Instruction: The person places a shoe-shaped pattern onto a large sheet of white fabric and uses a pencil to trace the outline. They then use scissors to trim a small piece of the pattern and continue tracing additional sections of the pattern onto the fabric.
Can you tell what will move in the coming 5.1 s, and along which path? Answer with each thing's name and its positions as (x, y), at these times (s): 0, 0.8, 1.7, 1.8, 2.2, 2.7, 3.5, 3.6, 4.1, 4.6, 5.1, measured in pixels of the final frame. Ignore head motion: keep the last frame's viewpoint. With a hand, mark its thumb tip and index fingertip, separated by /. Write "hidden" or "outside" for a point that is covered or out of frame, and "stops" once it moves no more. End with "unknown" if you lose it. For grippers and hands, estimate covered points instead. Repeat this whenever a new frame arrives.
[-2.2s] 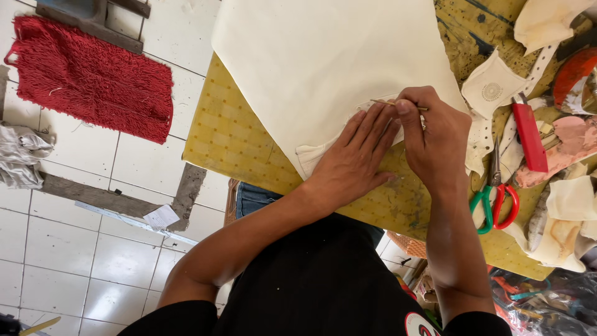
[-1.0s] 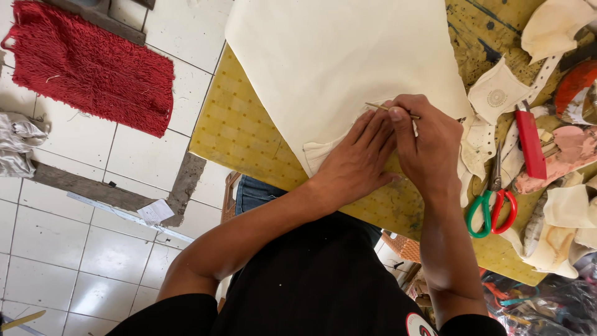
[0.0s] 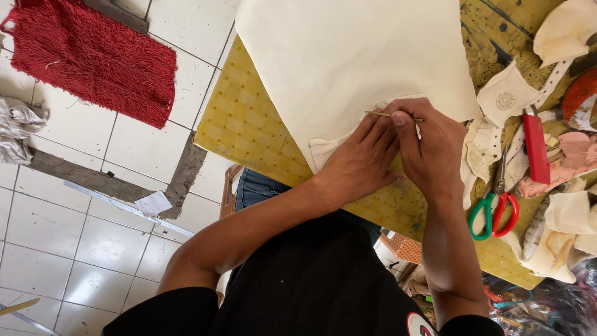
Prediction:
thin pencil-like marking stick: (393, 116) (392, 114) (403, 109) (401, 110) (392, 117) (455, 121) hidden hidden hidden hidden hidden
cream shoe pattern with eyelet holes: (373, 124) (373, 124) (373, 124) (373, 124) (373, 124) (373, 124) (394, 130) (398, 131) (394, 130) (388, 126) (385, 129)
left hand: (405, 179)/(403, 130) (405, 178)/(404, 128) (406, 177)/(406, 126) (407, 177)/(406, 127) (404, 177)/(402, 129) (405, 177)/(417, 117) (414, 178)/(424, 123) (405, 168)/(421, 131) (409, 166)/(434, 112) (408, 195)/(401, 137) (382, 199)/(369, 145)
right hand: (397, 110)/(393, 112) (394, 109)/(392, 110) (407, 106)/(404, 106) (403, 107)/(401, 106) (392, 112)/(389, 112) (478, 104)/(447, 114) (432, 106)/(422, 117) (431, 110)/(424, 118) (386, 132)/(408, 114) (400, 126)/(406, 116) (369, 126)/(407, 119)

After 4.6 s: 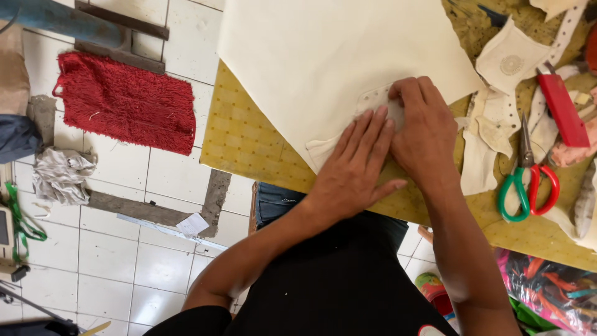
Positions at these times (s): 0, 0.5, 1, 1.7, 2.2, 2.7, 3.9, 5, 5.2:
left hand: (410, 181)/(391, 123) (387, 189)/(361, 137) (391, 198)/(362, 137) (385, 197)/(359, 137) (379, 204)/(358, 144) (379, 204)/(359, 144) (378, 206)/(355, 143) (383, 202)/(357, 143) (381, 201)/(357, 143)
right hand: (390, 112)/(394, 100) (358, 118)/(395, 104) (361, 113)/(394, 102) (354, 112)/(390, 99) (352, 116)/(392, 101) (357, 112)/(393, 100) (349, 109)/(387, 99) (426, 124)/(402, 128) (380, 142)/(373, 139)

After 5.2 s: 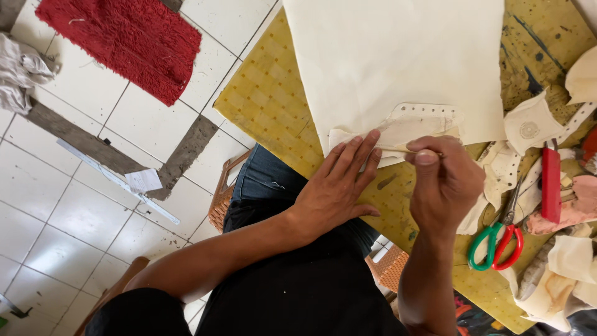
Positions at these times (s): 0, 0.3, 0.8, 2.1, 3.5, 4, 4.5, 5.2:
thin pencil-like marking stick: (410, 151) (385, 142) (383, 139) (395, 134) hidden (408, 124) stops
left hand: (378, 214)/(381, 149) (379, 216)/(380, 149) (379, 215)/(380, 149) (380, 215)/(379, 149) (389, 202)/(377, 155) stops
right hand: (428, 149)/(412, 147) (399, 142)/(390, 138) (394, 139)/(386, 135) (407, 131)/(398, 131) (432, 124)/(421, 116) (422, 116)/(409, 122) (414, 115)/(405, 120) (413, 114)/(407, 120)

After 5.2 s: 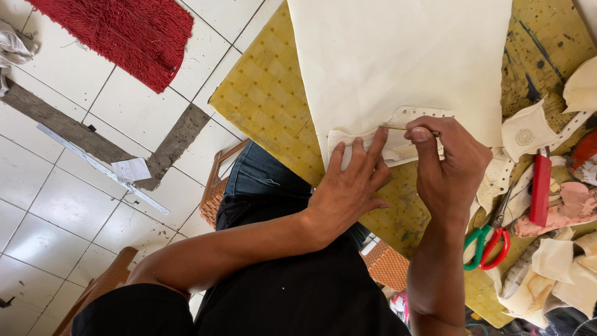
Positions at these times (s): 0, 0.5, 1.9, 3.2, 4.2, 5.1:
thin pencil-like marking stick: (409, 130) hidden (421, 125) (421, 121) (423, 125) (383, 146)
right hand: (418, 123)/(411, 127) (412, 126)/(403, 118) (438, 120)/(415, 125) (436, 115)/(416, 119) (439, 120)/(417, 124) (388, 143)/(375, 141)

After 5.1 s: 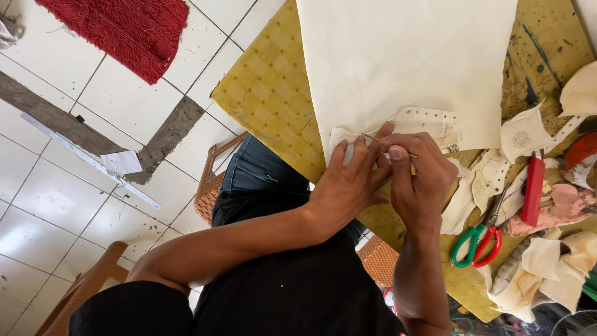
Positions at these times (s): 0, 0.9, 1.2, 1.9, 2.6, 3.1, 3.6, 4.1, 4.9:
thin pencil-like marking stick: (389, 146) hidden hidden hidden hidden hidden hidden hidden (419, 150)
cream shoe pattern with eyelet holes: (403, 130) (414, 139) (414, 140) (405, 138) (402, 134) (400, 133) (399, 134) (400, 136) (391, 140)
left hand: (387, 202)/(383, 156) (381, 205)/(380, 153) (374, 210)/(380, 151) (361, 218)/(370, 151) (352, 218)/(361, 151) (342, 213)/(359, 153) (343, 215)/(360, 152) (337, 210)/(360, 153) (335, 211)/(357, 153)
right hand: (394, 143)/(381, 141) (402, 140)/(393, 133) (390, 145)/(396, 134) (377, 138)/(394, 130) (365, 138)/(394, 128) (362, 137)/(393, 128) (360, 138)/(392, 128) (362, 138)/(392, 129) (397, 129)/(397, 132)

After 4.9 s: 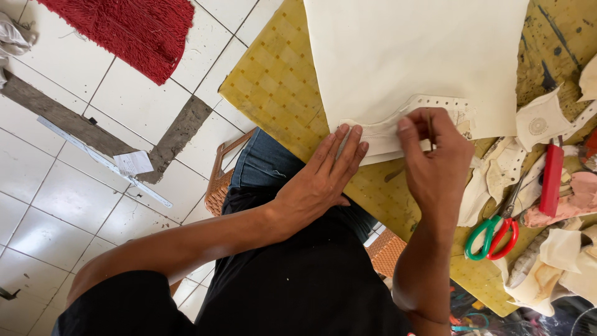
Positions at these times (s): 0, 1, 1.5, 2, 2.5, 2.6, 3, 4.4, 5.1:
thin pencil-like marking stick: (430, 136) (360, 124) (360, 121) (362, 119) (365, 123) (368, 123) (375, 126) (386, 132) hidden
right hand: (407, 116)/(407, 119) (364, 115)/(359, 122) (366, 112)/(359, 118) (368, 111)/(361, 117) (370, 115)/(363, 121) (374, 116)/(367, 122) (380, 119)/(373, 125) (392, 124)/(384, 132) (407, 127)/(399, 145)

